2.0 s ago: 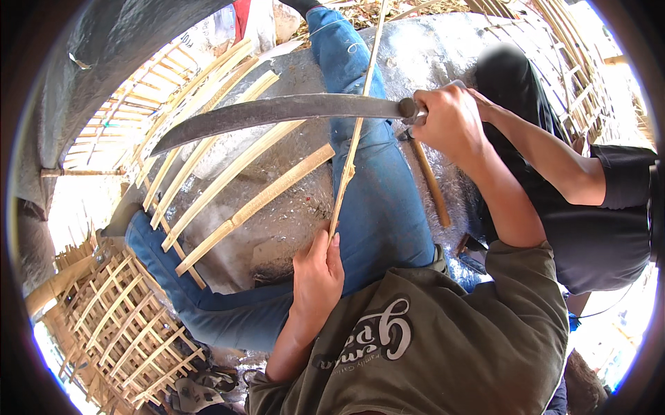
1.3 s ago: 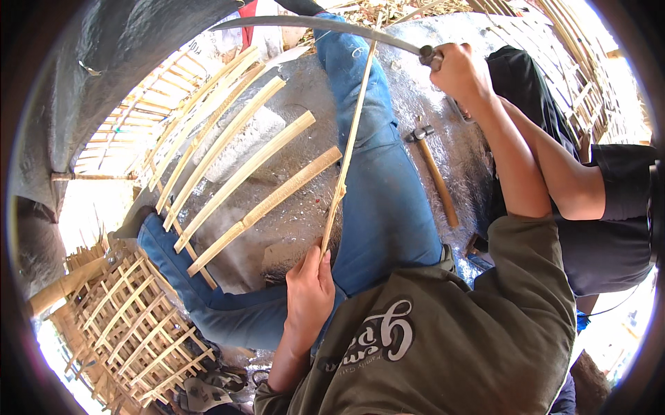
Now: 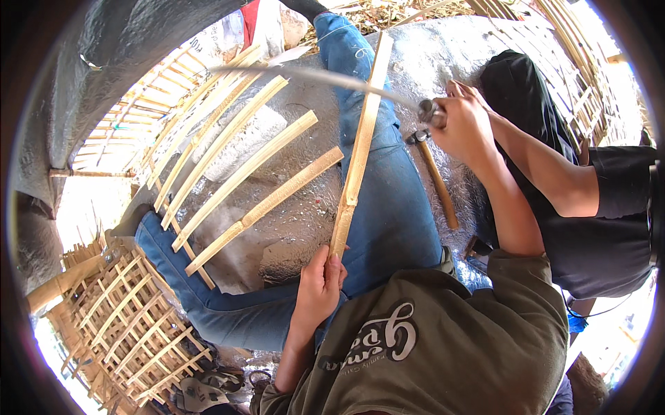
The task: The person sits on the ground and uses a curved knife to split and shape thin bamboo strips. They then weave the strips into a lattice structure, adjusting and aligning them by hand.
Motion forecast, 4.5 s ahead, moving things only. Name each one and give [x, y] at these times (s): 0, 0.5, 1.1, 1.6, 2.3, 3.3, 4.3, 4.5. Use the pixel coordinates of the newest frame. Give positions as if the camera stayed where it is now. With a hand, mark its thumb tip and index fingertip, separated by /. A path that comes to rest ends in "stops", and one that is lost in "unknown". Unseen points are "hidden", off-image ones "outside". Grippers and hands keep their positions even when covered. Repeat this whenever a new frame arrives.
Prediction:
curved machete knife: [348, 83] [321, 155] [340, 89] outside [317, 78] [310, 171] [314, 119] [319, 113]
thin bamboo strip: [357, 166] [350, 168] [353, 177] [370, 164] [342, 159] [350, 152] [340, 140] [343, 138]
left hand: [337, 256]/[343, 256] [331, 257]/[326, 260] [330, 267]/[326, 273] [334, 261]/[332, 257] [322, 246]/[321, 230] [328, 237]/[324, 215] [320, 233]/[314, 212] [320, 237]/[316, 215]
right hand: [436, 118]/[437, 115] [417, 151]/[416, 142] [435, 95]/[435, 86] [462, 27]/[463, 18] [415, 97]/[413, 92] [402, 166]/[404, 155] [419, 129]/[417, 122] [423, 111]/[423, 101]

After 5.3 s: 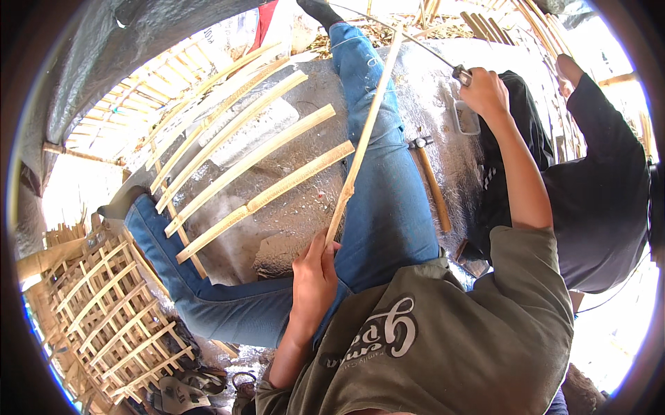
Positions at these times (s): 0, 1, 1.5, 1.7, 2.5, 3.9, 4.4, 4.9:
curved machete knife: [416, 40] [346, 115] [341, 117] [327, 166] [321, 173] [468, 51] [403, 53] [413, 45]
thin bamboo strip: [357, 161] [382, 175] [382, 169] [366, 154] [356, 152] [408, 157] [400, 170] [400, 168]
left hand: [330, 246]/[331, 232] [364, 254]/[365, 264] [359, 248]/[367, 264] [347, 238]/[363, 259] [352, 225]/[356, 245] [398, 201]/[401, 223] [386, 225]/[378, 243] [378, 233]/[371, 241]
right hand: [468, 85]/[471, 80] [451, 138]/[444, 126] [438, 153]/[436, 144] [427, 176]/[422, 166] [409, 161]/[408, 151] [477, 79]/[485, 81] [462, 98]/[464, 96] [474, 90]/[475, 83]

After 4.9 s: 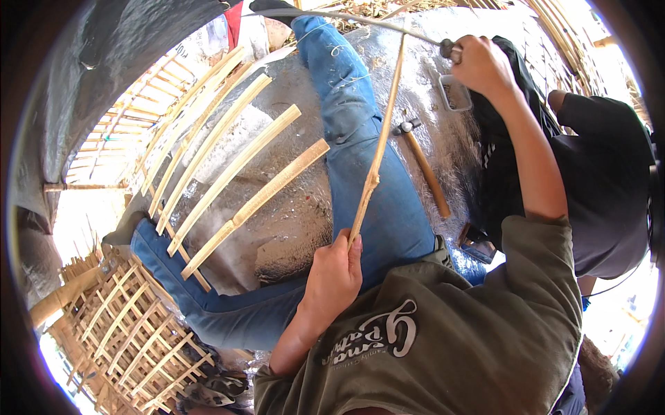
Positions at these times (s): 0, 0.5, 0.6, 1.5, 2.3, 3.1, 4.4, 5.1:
curved machete knife: [379, 24] [378, 14] [374, 22] [353, 60] [418, 20] [411, 42] [307, 181] [323, 120]
thin bamboo strip: [377, 163] [380, 162] [385, 163] [379, 170] [360, 155] [354, 156] [366, 155] [372, 162]
left hand: [360, 237]/[355, 244] [359, 241]/[354, 246] [364, 240]/[360, 246] [362, 250]/[360, 263] [353, 232]/[353, 245] [349, 229]/[340, 235] [359, 229]/[353, 232] [362, 240]/[358, 243]
right hand: [455, 63]/[456, 55] [460, 55]/[459, 41] [457, 62]/[457, 52] [453, 85]/[447, 77] [459, 66]/[470, 65] [441, 106]/[453, 116] [414, 176]/[410, 165] [427, 127]/[427, 121]

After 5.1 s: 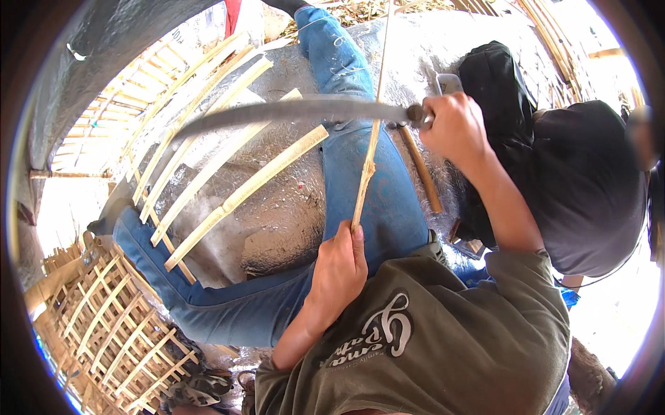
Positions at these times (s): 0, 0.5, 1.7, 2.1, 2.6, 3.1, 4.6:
curved machete knife: [322, 108] [381, 31] [459, 22] [441, 30] [437, 26] [440, 36] [468, 57]
thin bamboo strip: [372, 150] [383, 170] [400, 167] [383, 163] [394, 169] [348, 110] [113, 234]
left hand: [360, 229]/[355, 233] [364, 241]/[359, 243] [370, 240]/[367, 240] [359, 231]/[361, 237] [365, 235]/[357, 237] [326, 164]/[312, 178] [167, 279]/[183, 260]
right hand: [426, 120]/[426, 115] [456, 75]/[456, 69] [480, 59]/[487, 55] [470, 71]/[475, 70] [474, 71]/[480, 70] [491, 93]/[493, 89] [443, 116]/[449, 128]

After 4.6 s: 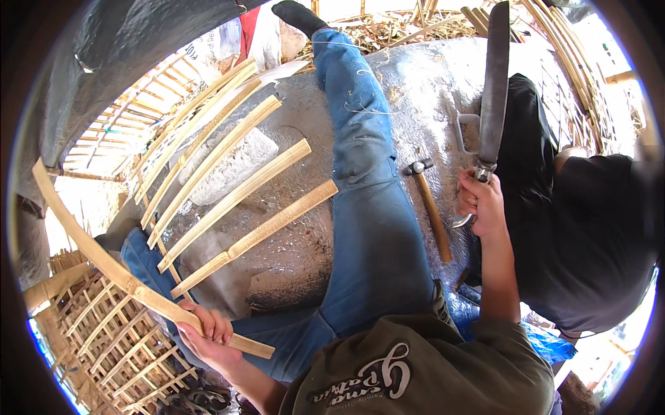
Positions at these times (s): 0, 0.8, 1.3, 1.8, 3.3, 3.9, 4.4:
curved machete knife: [495, 104] [331, 137] [449, 138] [433, 156] [436, 165] stops
thin bamboo strip: [120, 276] [115, 322] [219, 237] [234, 232] [227, 197] [208, 213] [202, 209]
left hand: [173, 323]/[188, 305] [167, 340]/[177, 326] [249, 291]/[269, 287] [264, 283]/[285, 280] [243, 234]/[274, 231] [231, 252]/[254, 250] [228, 255]/[246, 251]
right hand: [462, 170]/[467, 183] [377, 215]/[394, 215] [459, 190]/[472, 192] [452, 199]/[470, 179] [410, 198]/[406, 171] [409, 45]/[420, 28] [355, 51]/[365, 34]

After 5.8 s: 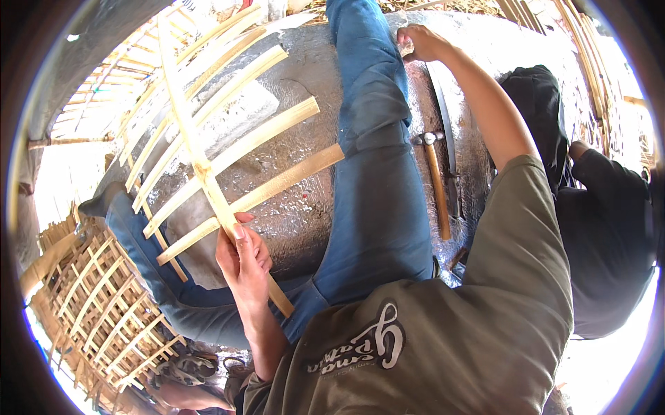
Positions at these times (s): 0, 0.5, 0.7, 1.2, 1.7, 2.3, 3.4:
thin bamboo strip: [201, 164] [207, 158] [218, 154] [231, 154] [235, 123] [308, 86] [282, 100]
left hand: [238, 224]/[248, 217] [241, 219]/[256, 214] [242, 217]/[260, 213] [246, 201]/[268, 197] [275, 166]/[273, 169] [180, 257]/[151, 253] [205, 190]/[194, 180]
right hand: [407, 61]/[399, 41] [413, 4]/outside [365, 75]/[366, 54] [375, 144]/[385, 120] [312, 252]/[309, 237] [330, 217]/[323, 198] [325, 202]/[316, 189]

